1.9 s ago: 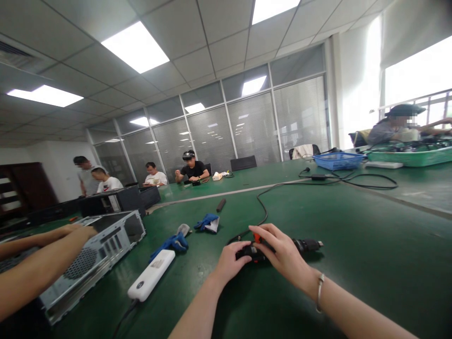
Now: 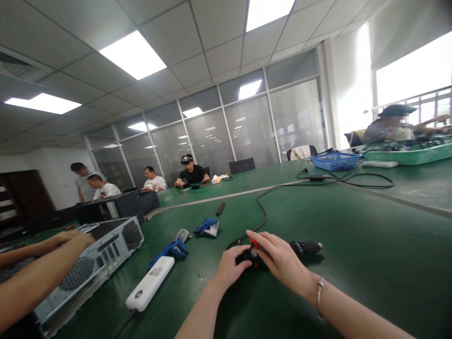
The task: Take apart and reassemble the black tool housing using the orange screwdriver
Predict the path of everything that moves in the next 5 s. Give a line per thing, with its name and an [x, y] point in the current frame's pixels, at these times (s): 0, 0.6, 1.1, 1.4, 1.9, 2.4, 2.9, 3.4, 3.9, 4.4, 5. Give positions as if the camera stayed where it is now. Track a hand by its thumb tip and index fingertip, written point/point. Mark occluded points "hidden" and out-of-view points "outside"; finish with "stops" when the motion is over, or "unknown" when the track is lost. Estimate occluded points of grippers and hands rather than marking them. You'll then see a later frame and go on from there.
orange and black screwdriver: [254, 243] [254, 243] [257, 249] [249, 305] [273, 311] stops
black corded electric tool body: [297, 249] [296, 249] [296, 249] [280, 251] [277, 253] [280, 253] [287, 240] [379, 216] [393, 217] [418, 231] [418, 231]
black tool housing cover: [250, 254] [250, 255] [249, 255] [268, 251] [265, 251] [266, 251] [275, 237] [372, 212] [384, 212] [353, 217] [315, 227]
left hand: [251, 265]/[254, 248] [251, 265]/[254, 249] [250, 263]/[254, 251] [250, 264]/[252, 247] [251, 264]/[252, 247] [251, 263]/[251, 246] [244, 253]/[244, 241] [245, 258]/[248, 250] stops
right hand: [258, 250]/[246, 232] [259, 251]/[247, 231] [261, 260]/[252, 239] [256, 314]/[236, 302] [272, 262]/[263, 249] [288, 257]/[276, 243] [295, 242]/[288, 234] [383, 221]/[392, 227] [397, 219]/[403, 221] [365, 224]/[371, 220] [330, 233]/[327, 228]

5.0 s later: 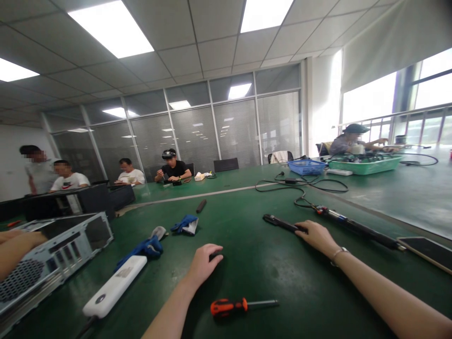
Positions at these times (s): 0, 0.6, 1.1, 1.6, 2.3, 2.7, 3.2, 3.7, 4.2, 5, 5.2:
black corded electric tool body: [359, 227] [359, 227] [346, 223] [315, 223] [251, 247] [250, 246] [242, 250] [234, 249] stops
black tool housing cover: [285, 225] [246, 267] [248, 268] [248, 268] [247, 270] [247, 267] [233, 242] [230, 244] stops
left hand: [222, 256]/[226, 250] [231, 279]/[231, 260] [231, 283]/[232, 264] [231, 285]/[231, 264] [231, 286]/[230, 264] [231, 284]/[231, 263] [220, 252]/[223, 235] [213, 251]/[217, 237] [214, 251]/[218, 239] stops
right hand: [297, 231]/[295, 226] [262, 270]/[255, 259] [338, 221]/[347, 220] [318, 226]/[320, 208] [256, 253]/[244, 223] [257, 253]/[250, 240] [248, 251]/[240, 237] [243, 250]/[237, 238] stops

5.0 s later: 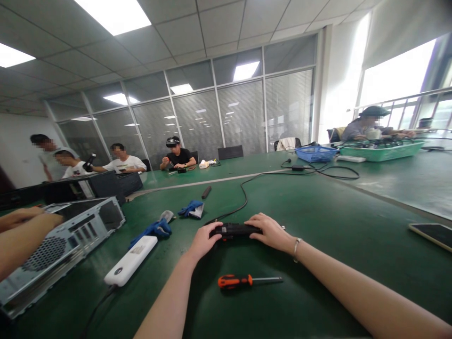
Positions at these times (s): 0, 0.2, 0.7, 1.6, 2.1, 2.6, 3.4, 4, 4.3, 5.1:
orange and black screwdriver: [249, 281] [249, 281] [249, 281] [249, 281] [249, 281] [248, 221] [240, 233] [238, 237] [240, 236] [244, 235]
black corded electric tool body: [243, 233] [242, 232] [245, 234] [248, 233] [246, 236] [243, 238] [267, 232] [269, 232] [268, 232] [273, 233]
black tool housing cover: [237, 229] [237, 228] [240, 229] [242, 229] [239, 234] [235, 236] [232, 237] [229, 237] [230, 238] [233, 240]
left hand: [220, 236]/[224, 224] [220, 234]/[224, 223] [222, 232]/[227, 224] [223, 234]/[228, 226] [227, 244]/[228, 231] [227, 245]/[228, 233] [231, 246]/[231, 235] [231, 246]/[231, 233] [231, 246]/[231, 234] [234, 250]/[234, 237]
right hand: [251, 236]/[244, 224] [250, 235]/[244, 224] [254, 233]/[247, 223] [254, 234]/[249, 224] [249, 244]/[244, 231] [240, 234]/[238, 219] [243, 239]/[232, 221] [240, 242]/[228, 226] [243, 242]/[232, 224] [247, 242]/[238, 225]

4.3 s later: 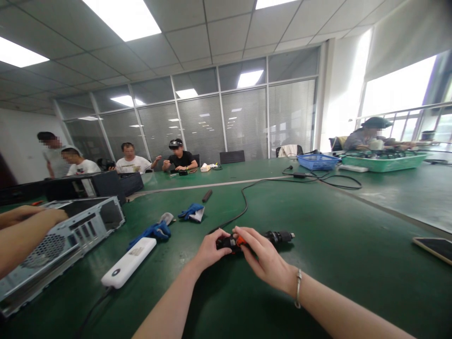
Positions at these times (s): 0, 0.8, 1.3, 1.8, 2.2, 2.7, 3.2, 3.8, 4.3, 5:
orange and black screwdriver: [241, 242] [245, 241] [246, 243] [248, 240] [247, 241] [249, 241] [249, 237] [254, 230] [254, 223] [245, 222]
black corded electric tool body: [269, 239] [274, 241] [277, 240] [277, 240] [277, 240] [278, 240] [281, 241] [263, 243] [258, 246] [255, 246]
black tool housing cover: [230, 243] [234, 245] [235, 244] [236, 243] [236, 244] [236, 244] [237, 245] [243, 245] [247, 245] [247, 245]
left hand: [231, 252]/[231, 240] [234, 256]/[234, 243] [234, 256]/[234, 242] [234, 255]/[235, 242] [234, 255]/[235, 242] [234, 255]/[235, 241] [234, 255]/[235, 241] [234, 256]/[234, 241] [238, 259]/[239, 243] [239, 259]/[244, 239]
right hand: [244, 248]/[234, 229] [248, 248]/[240, 230] [248, 248]/[241, 231] [250, 247]/[243, 228] [249, 246]/[242, 229] [249, 246]/[244, 229] [250, 242]/[245, 224] [255, 238]/[255, 218] [255, 231]/[255, 211] [247, 224]/[241, 206]

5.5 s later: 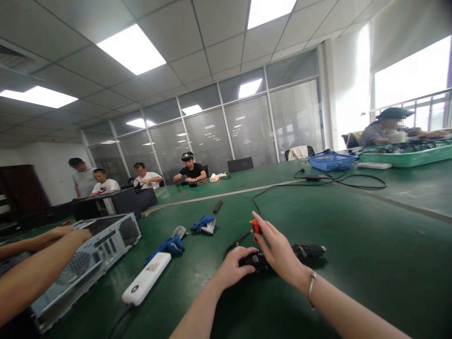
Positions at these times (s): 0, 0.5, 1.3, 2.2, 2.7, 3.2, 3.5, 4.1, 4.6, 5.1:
orange and black screwdriver: [255, 229] [255, 234] [253, 235] [256, 242] [242, 252] [234, 256] [235, 257] [237, 262] [237, 258] [236, 258]
black corded electric tool body: [265, 259] [295, 254] [293, 254] [272, 260] [285, 256] stops
black tool housing cover: [258, 259] [257, 261] [255, 260] [256, 260] [280, 256] [275, 255] [275, 256] stops
left hand: [255, 272]/[260, 252] [254, 273]/[260, 254] [255, 273]/[259, 254] [254, 276]/[255, 256] [251, 273]/[250, 269] [248, 270]/[250, 264] [248, 269]/[251, 263] stops
right hand: [258, 235]/[251, 214] [257, 241]/[251, 220] [256, 244]/[250, 222] [258, 249]/[255, 233] [244, 256]/[234, 242] [243, 261]/[228, 246] [243, 262]/[228, 249] [241, 263]/[227, 250] [242, 261]/[229, 251] [244, 260]/[229, 247]

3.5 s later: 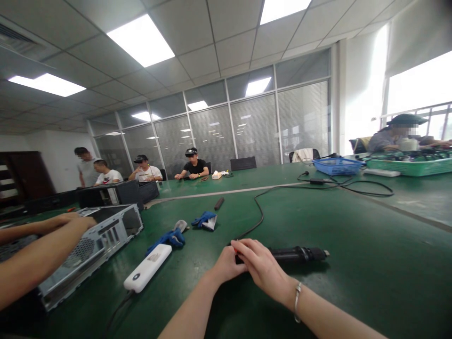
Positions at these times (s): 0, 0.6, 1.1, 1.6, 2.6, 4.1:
orange and black screwdriver: [237, 252] [240, 257] [240, 254] [238, 253] [239, 251] [243, 265]
right hand: [245, 258]/[231, 244] [244, 259]/[230, 245] [245, 257]/[232, 246] [247, 256]/[233, 243] [246, 256]/[233, 240] [249, 277]/[237, 255]

